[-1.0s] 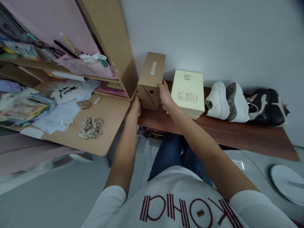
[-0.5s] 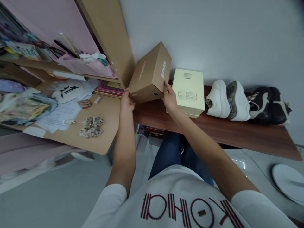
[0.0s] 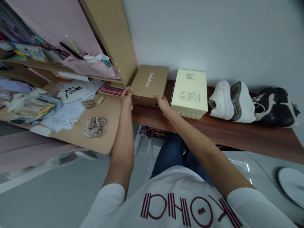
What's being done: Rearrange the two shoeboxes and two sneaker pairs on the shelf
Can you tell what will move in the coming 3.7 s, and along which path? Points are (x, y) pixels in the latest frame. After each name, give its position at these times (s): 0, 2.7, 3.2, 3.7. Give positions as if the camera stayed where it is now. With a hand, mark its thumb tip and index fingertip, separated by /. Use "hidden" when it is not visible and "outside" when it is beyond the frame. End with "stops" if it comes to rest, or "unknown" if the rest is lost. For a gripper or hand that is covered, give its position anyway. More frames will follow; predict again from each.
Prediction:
pale yellow shoebox: (190, 92) (186, 84) (194, 85) (197, 85)
left hand: (132, 89)/(130, 87) (181, 90)/(177, 89) (187, 93)/(183, 88) (177, 97)/(179, 102)
right hand: (156, 93)/(159, 94) (197, 96)/(191, 93) unknown

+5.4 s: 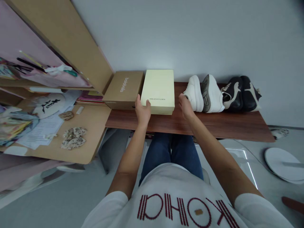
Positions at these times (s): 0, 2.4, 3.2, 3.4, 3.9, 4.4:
white sneaker: (194, 94) (192, 88) (185, 90) (183, 90) (184, 89) (183, 94)
white sneaker: (212, 94) (209, 90) (203, 92) stops
black sneaker with white stripe: (250, 94) (250, 94) (250, 94) (250, 94) (250, 94) (249, 85)
left hand: (148, 100)/(140, 94) (192, 104)/(192, 97) unknown
right hand: (180, 95)/(177, 94) (207, 102)/(209, 97) (200, 104)/(202, 101) (199, 103)/(200, 101) (200, 100)/(201, 96) (241, 93)/(240, 91)

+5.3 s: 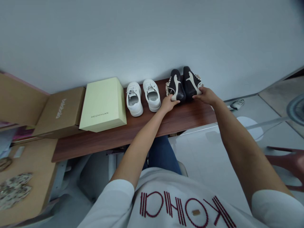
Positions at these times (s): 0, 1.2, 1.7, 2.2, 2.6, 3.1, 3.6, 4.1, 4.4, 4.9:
pale yellow shoebox: (103, 104) (103, 104) (103, 104) (103, 104) (103, 104) (104, 105) (84, 107) (100, 109) (103, 106) (103, 106)
white sneaker: (134, 99) (134, 99) (134, 99) (134, 99) (134, 99) (134, 99) (134, 99) (134, 99) (133, 96) (142, 97)
black sneaker with white stripe: (175, 86) (170, 87) (171, 87) (170, 92) stops
left hand: (179, 101)/(177, 99) (178, 102)/(180, 98) (179, 96)/(178, 90) (160, 111)/(161, 105) (95, 142)/(94, 137) (85, 128)/(96, 125) (102, 122)/(73, 119) (126, 124)/(121, 116) (138, 111)/(135, 104) (137, 107)/(139, 108)

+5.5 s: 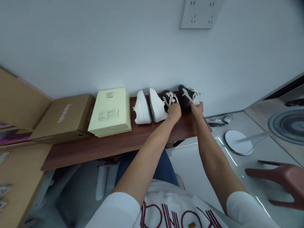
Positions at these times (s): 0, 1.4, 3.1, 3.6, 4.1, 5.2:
brown shoebox: (65, 118) (63, 119) (76, 119) (79, 120) (81, 121) (75, 120)
black sneaker with white stripe: (171, 101) (159, 108) stops
black sneaker with white stripe: (189, 97) (168, 107) stops
left hand: (182, 108)/(179, 105) (4, 140)/(36, 132) unknown
right hand: (190, 103)/(194, 103) (61, 134)/(82, 125) (87, 128)/(103, 127) (109, 134)/(119, 115) (112, 131)/(123, 113) (77, 132)/(99, 124)

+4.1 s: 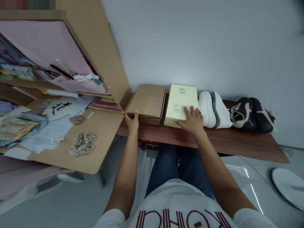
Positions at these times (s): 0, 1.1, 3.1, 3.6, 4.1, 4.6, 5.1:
brown shoebox: (147, 103) (145, 102) (142, 97) (146, 96) (151, 96) (140, 95) (141, 100)
left hand: (136, 112)/(129, 111) (120, 109)/(126, 108) (126, 98)/(125, 97) (133, 98)/(136, 97) (136, 110)/(138, 112) (119, 102)/(119, 102) (125, 106)/(122, 105)
right hand: (175, 120)/(186, 107) (153, 112)/(162, 110) (151, 103)/(152, 104) (145, 99)/(155, 93) (160, 101)/(166, 94) (154, 103)/(155, 98) (151, 109)/(153, 108)

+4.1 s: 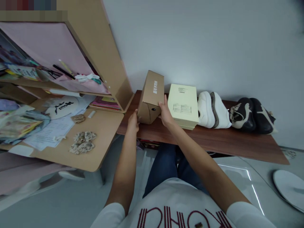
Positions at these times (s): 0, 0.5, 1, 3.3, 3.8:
brown shoebox: (151, 96) (140, 95) (141, 100) (148, 99) (148, 99)
left hand: (137, 110)/(138, 111) (120, 102)/(120, 102) (125, 106)/(123, 104) (161, 113)/(163, 114) (178, 109)/(173, 104)
right hand: (160, 101)/(166, 95) (154, 103)/(154, 99) (151, 109)/(153, 108) (194, 114)/(194, 108) (189, 112)/(186, 104)

